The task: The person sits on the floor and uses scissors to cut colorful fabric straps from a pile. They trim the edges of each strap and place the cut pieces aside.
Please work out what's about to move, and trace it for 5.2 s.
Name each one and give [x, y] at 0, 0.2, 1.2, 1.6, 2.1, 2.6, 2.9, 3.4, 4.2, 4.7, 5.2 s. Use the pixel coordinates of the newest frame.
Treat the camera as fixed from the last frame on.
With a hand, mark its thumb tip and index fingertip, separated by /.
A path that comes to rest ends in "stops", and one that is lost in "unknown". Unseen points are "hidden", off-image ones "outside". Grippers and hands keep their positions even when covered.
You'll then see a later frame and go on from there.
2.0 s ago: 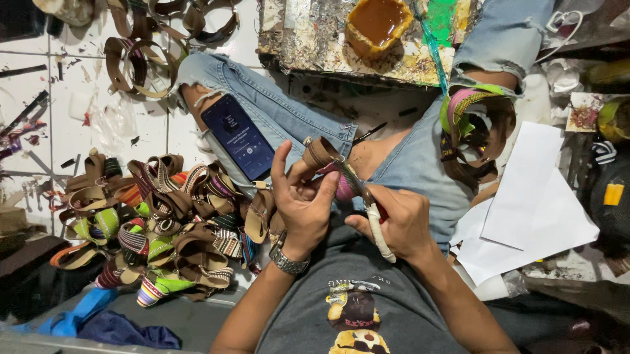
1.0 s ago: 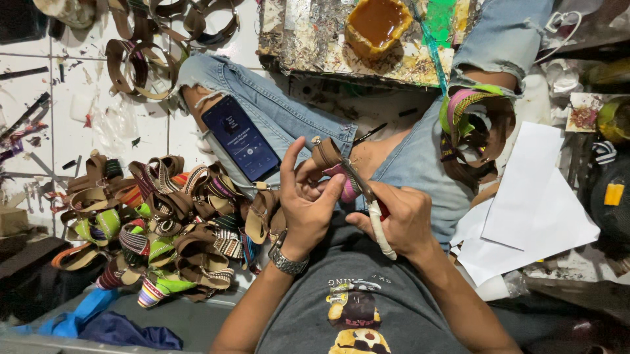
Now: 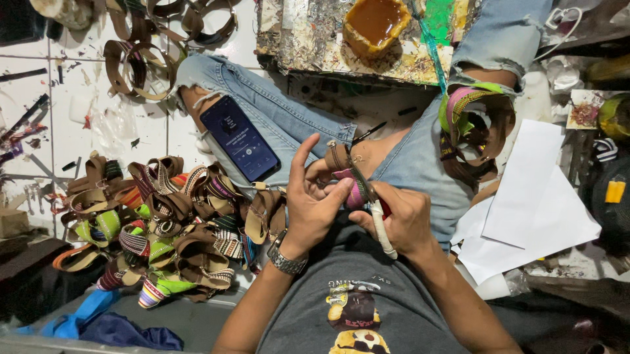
scissors with red and white wrapped handles: [373, 202] [386, 192] [399, 189] [380, 191] [379, 197] [409, 203] [400, 202] [420, 197] [401, 192] stops
pink striped and brown strap loop: [343, 175] [338, 172] [320, 164] [350, 166] [319, 156] [353, 165] [366, 163] [352, 167] [350, 173] stops
left hand: [349, 182]/[311, 137] [340, 179]/[301, 136] [325, 164]/[332, 156] [374, 184]/[364, 170] [319, 148]/[320, 148] [365, 174]/[371, 166] [383, 179]/[382, 169] [340, 160]/[369, 163] [347, 166]/[335, 136] [346, 170]/[334, 134] [339, 172]/[333, 139]
right hand: [348, 215]/[367, 196] [361, 209]/[372, 178] [370, 190]/[392, 163] [380, 185]/[382, 160] [381, 204]/[381, 172] [422, 229]/[375, 199] [417, 222]/[365, 206] [413, 208]/[389, 197] [377, 201]/[387, 177] [376, 208]/[396, 184] [381, 214]/[400, 189]

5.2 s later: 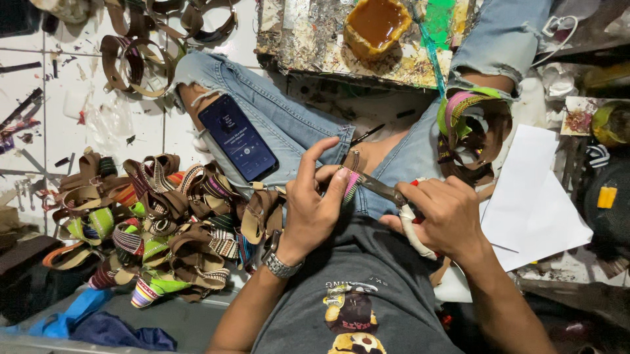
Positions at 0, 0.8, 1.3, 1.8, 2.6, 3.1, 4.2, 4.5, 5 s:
scissors with red and white wrapped handles: [400, 200] [401, 209] [400, 214] [399, 215] [399, 216] [397, 216] [406, 195] [391, 209] [413, 196]
pink striped and brown strap loop: [349, 179] [353, 179] [354, 179] [354, 180] [354, 179] [354, 179] [358, 173] [356, 161] [360, 158]
left hand: [339, 174]/[334, 140] [345, 175]/[340, 142] [346, 174]/[341, 143] [344, 175]/[339, 144] [347, 173]/[343, 143] [347, 172]/[343, 142] [360, 179]/[359, 155] [366, 176]/[370, 170] [342, 153]/[355, 139]
right hand: [380, 216]/[398, 191] [381, 226]/[395, 204] [382, 230]/[393, 212] [381, 226]/[389, 210] [382, 227]/[384, 221] [381, 227]/[384, 221] [398, 202]/[380, 183] [395, 221]/[368, 223] [392, 205]/[389, 176]

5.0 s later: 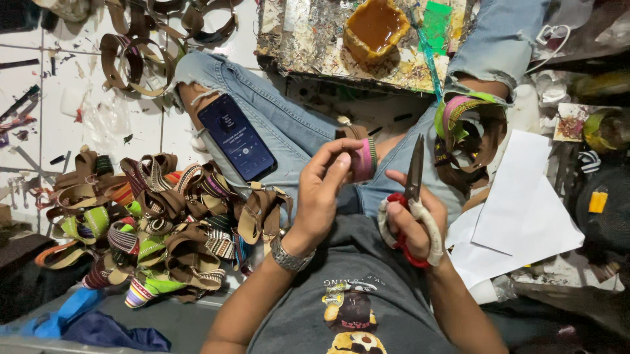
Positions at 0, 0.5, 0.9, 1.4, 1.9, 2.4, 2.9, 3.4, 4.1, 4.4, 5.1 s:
scissors with red and white wrapped handles: [411, 196] [409, 195] [417, 183] [399, 196] [403, 196] [398, 192] [382, 209] [405, 177] [417, 168] [406, 166] [397, 203]
pink striped and brown strap loop: [360, 157] [375, 194] [381, 201] [363, 168] [356, 163] [361, 168] [343, 172] [360, 172] [350, 168] [352, 173] [323, 152]
left hand: [343, 151]/[356, 138] [341, 169]/[352, 160] [372, 209]/[375, 208] [373, 189]/[357, 150] [363, 181]/[341, 140] [370, 190]/[344, 144] [337, 165]/[297, 132] [361, 189]/[324, 137] [354, 182]/[310, 132] [351, 188]/[317, 131] [339, 180]/[276, 115]
right hand: [391, 205]/[388, 176] [387, 210]/[387, 209] [394, 197]/[389, 183] [376, 201]/[379, 191] [384, 204]/[383, 190] [379, 199]/[380, 193] [367, 218]/[369, 212] [385, 178]/[379, 174] [396, 169]/[390, 176] [396, 168]/[382, 161] [377, 221]/[378, 195]

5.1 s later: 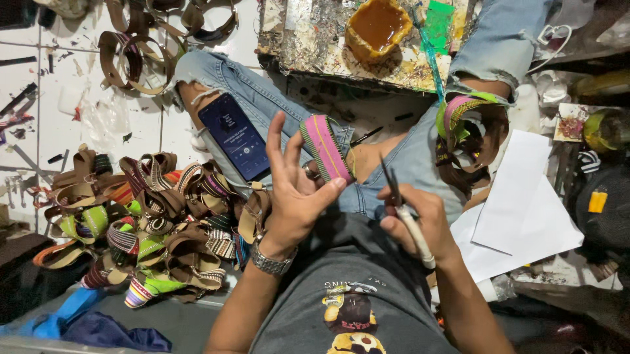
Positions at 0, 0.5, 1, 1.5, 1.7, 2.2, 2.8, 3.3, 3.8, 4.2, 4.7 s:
scissors with red and white wrapped handles: [400, 204] [382, 212] [381, 208] [385, 205] [396, 199] [390, 205] [385, 196] [389, 195] [402, 194] [381, 206] [409, 201]
pink striped and brown strap loop: [326, 152] [335, 161] [335, 161] [333, 159] [332, 159] [324, 156] [349, 170] [347, 162] [329, 161] [338, 163] [339, 164]
left hand: [342, 181]/[278, 116] [349, 181]/[283, 121] [350, 181]/[283, 124] [348, 179]/[281, 123] [345, 179]/[280, 123] [326, 168]/[277, 117] [340, 169]/[317, 130] [344, 171]/[322, 135] [327, 163]/[308, 131] [334, 170]/[317, 137] [331, 164]/[314, 136]
right hand: [380, 222]/[381, 196] [359, 228]/[366, 202] [358, 222]/[373, 202] [369, 223]/[369, 197] [388, 212]/[374, 197] [374, 222]/[369, 196] [367, 200]/[369, 199] [372, 202]/[369, 187] [395, 204]/[378, 196] [380, 219]/[375, 221] [423, 223]/[376, 200]

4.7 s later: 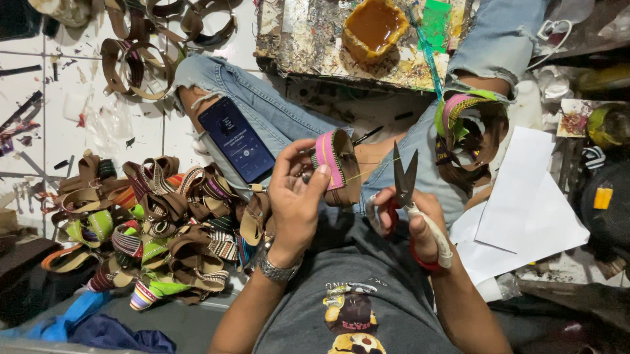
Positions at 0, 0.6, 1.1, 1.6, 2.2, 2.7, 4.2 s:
scissors with red and white wrapped handles: [406, 202] [397, 191] [381, 206] [373, 210] [367, 209] [367, 207] [378, 201]
pink striped and brown strap loop: [335, 166] [322, 154] [320, 150] [327, 157] [326, 161] [326, 162] [349, 177]
left hand: [326, 166]/[309, 138] [324, 165]/[293, 126] [323, 160]/[291, 120] [331, 167]/[296, 129] [332, 172]/[293, 135] [330, 173]/[290, 139] [340, 169]/[317, 158]
right hand: [419, 224]/[373, 201] [398, 203]/[371, 198] [371, 220]/[376, 213] [355, 233]/[355, 201] [348, 228]/[358, 204] [349, 223]/[360, 208] [358, 210]/[364, 209]

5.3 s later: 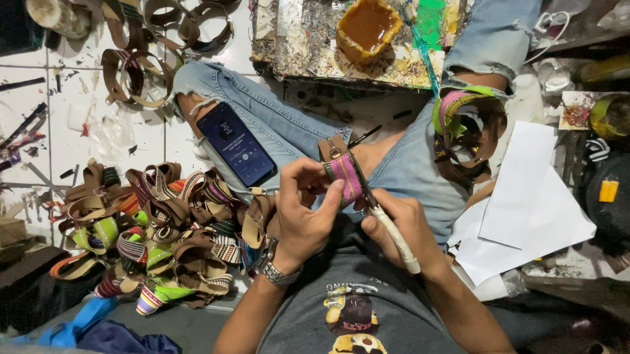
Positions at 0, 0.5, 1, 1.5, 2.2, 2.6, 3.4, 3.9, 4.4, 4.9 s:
scissors with red and white wrapped handles: [372, 203] [372, 202] [388, 194] [419, 178] [387, 190] [414, 191] [419, 200] [423, 197] [423, 197] [424, 181]
pink striped and brown strap loop: [344, 175] [345, 175] [334, 175] [311, 168] [349, 176] [368, 184] [374, 189] [376, 189] [376, 192] [365, 200]
left hand: [340, 181]/[316, 165] [343, 183]/[320, 166] [329, 180]/[304, 161] [302, 172]/[281, 153] [352, 179]/[330, 145] [331, 175]/[333, 151] [339, 176]/[343, 144] [343, 167]/[345, 211] [337, 174]/[345, 147] [360, 191]/[358, 199]
right hand: [365, 218]/[366, 218] [361, 217]/[362, 210] [378, 207]/[365, 195] [404, 180]/[390, 177] [362, 196]/[363, 194] [388, 193]/[387, 192] [386, 205]/[388, 203] [395, 200]/[398, 200] [390, 208]/[392, 206] [397, 191]/[395, 186]

